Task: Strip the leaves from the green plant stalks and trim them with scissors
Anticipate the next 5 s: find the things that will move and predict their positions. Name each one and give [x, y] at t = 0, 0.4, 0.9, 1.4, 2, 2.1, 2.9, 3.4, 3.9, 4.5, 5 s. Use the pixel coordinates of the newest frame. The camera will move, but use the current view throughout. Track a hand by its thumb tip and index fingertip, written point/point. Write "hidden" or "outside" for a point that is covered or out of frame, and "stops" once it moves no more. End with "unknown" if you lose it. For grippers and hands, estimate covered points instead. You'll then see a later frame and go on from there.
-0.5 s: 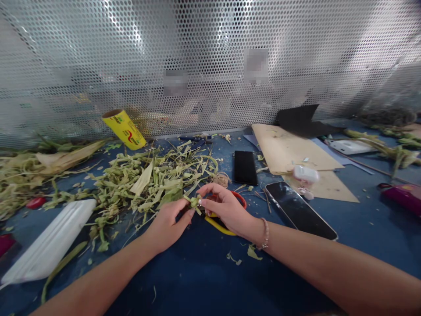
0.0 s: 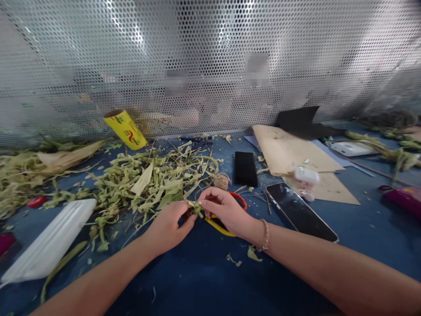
scissors with red and yellow handles: [218, 221] [218, 221] [218, 221] [218, 221] [218, 221] [218, 221] [218, 221] [218, 221] [218, 221] [216, 218] [232, 223]
short folded green husk leaf: [172, 190] [172, 190] [172, 190] [172, 190] [172, 190] [172, 190] [172, 190] [172, 190] [171, 191] [179, 188] [189, 202]
left hand: [193, 213]/[190, 219] [193, 215]/[191, 219] [192, 210]/[192, 214] [191, 205]/[190, 201] [141, 177]/[137, 178] [135, 173]/[129, 172] [178, 197]/[175, 181] [171, 195]/[161, 190] [164, 195]/[167, 192] [169, 191]/[172, 187] [180, 201]/[183, 187]
right hand: [197, 202]/[201, 204] [196, 205]/[201, 204] [195, 206]/[200, 202] [200, 200]/[205, 198] [200, 207]/[202, 201] [200, 207]/[202, 201] [198, 210]/[199, 205] [199, 210]/[199, 206] [199, 222]/[193, 204] [203, 222]/[192, 210] [202, 226]/[192, 213]

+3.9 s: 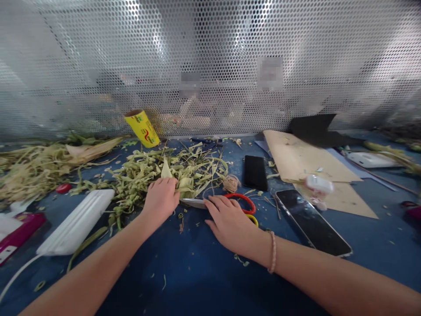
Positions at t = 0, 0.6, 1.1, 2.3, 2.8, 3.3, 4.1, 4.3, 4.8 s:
scissors with red and yellow handles: [227, 205] [227, 214] [239, 219] stops
short folded green husk leaf: [184, 186] [193, 184] [202, 198] [207, 187] [208, 180] stops
long pale green corn husk: hidden hidden hidden hidden [193, 190] [215, 191] [219, 183] [217, 180] [216, 187]
left hand: [175, 191]/[177, 188] [181, 187]/[184, 184] [192, 197]/[194, 184] [148, 139]/[146, 140] [195, 191]/[204, 185] [206, 216]/[218, 212] [201, 205]/[214, 200] [206, 203]/[213, 199] [207, 202]/[203, 201]
right hand: [208, 219]/[203, 201] [212, 219]/[201, 207] [210, 223]/[201, 210] [208, 218]/[201, 203] [211, 211]/[206, 210] [211, 195]/[211, 198] [215, 189]/[215, 192] [213, 190]/[216, 194] [218, 182]/[216, 193]

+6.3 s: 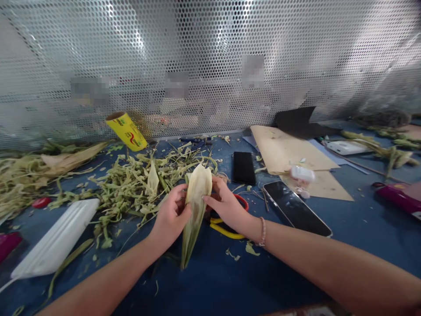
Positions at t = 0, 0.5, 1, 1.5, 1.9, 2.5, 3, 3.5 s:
long pale green corn husk: [195, 206] [195, 207] [195, 211] [196, 210] [194, 216] [198, 221] [200, 232] [196, 224]
left hand: [192, 203]/[190, 187] [186, 206]/[197, 196] [191, 204]/[187, 208] [181, 201]/[189, 202] [190, 204]/[185, 216] [196, 208]/[194, 205] [194, 199]/[191, 190] [188, 194]/[181, 181]
right hand: [201, 198]/[203, 183] [205, 199]/[199, 179] [206, 202]/[197, 189] [205, 195]/[201, 184] [200, 198]/[207, 198] [211, 207]/[201, 183] [208, 215]/[192, 190] [205, 204]/[200, 190]

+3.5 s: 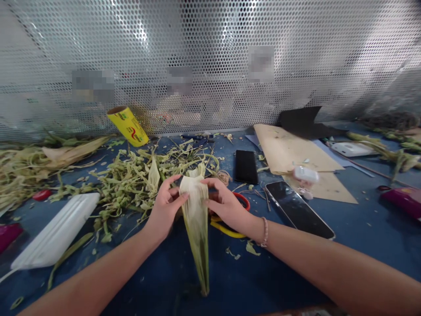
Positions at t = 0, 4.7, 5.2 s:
scissors with red and yellow handles: [222, 219] [217, 214] [212, 209]
long pale green corn husk: [197, 221] [168, 181] [173, 182]
left hand: [189, 191]/[182, 178] [173, 175]/[174, 176] [181, 182]/[179, 179]
right hand: [206, 202]/[201, 187] [230, 222]/[231, 212] [225, 217]/[223, 208]

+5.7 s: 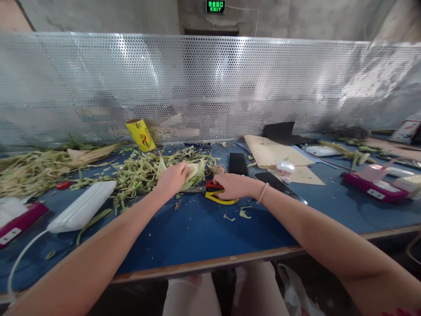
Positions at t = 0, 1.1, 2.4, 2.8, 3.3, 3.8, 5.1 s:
scissors with red and yellow handles: [210, 190] [211, 177] [210, 176] [207, 182] [205, 192] [205, 193] [206, 178]
long pale green corn husk: [187, 173] [167, 156] [178, 164] [181, 164] [183, 178] [175, 167] [171, 168]
left hand: [187, 169]/[187, 173] [169, 153]/[163, 155] [178, 155]/[176, 166] [179, 158]/[176, 166] [186, 156]/[185, 158] [180, 153]/[177, 157] [178, 161]/[178, 162]
right hand: [216, 195]/[218, 189] [204, 182]/[214, 183] [202, 180]/[214, 186] [205, 187]/[215, 189] [201, 186]/[205, 180] [218, 202]/[218, 196] [200, 186]/[211, 187]

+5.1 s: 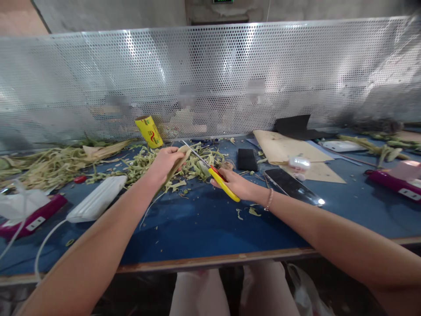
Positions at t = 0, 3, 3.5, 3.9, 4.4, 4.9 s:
scissors with red and yellow handles: [213, 173] [212, 189] stops
long pale green corn husk: [178, 162] [198, 195] [199, 191] [206, 175] [206, 179] [205, 173]
right hand: [208, 181]/[219, 183] [211, 173]/[216, 179] [212, 171]/[216, 176] [212, 166]/[216, 164] [218, 158]/[224, 163] [214, 160]/[218, 164]

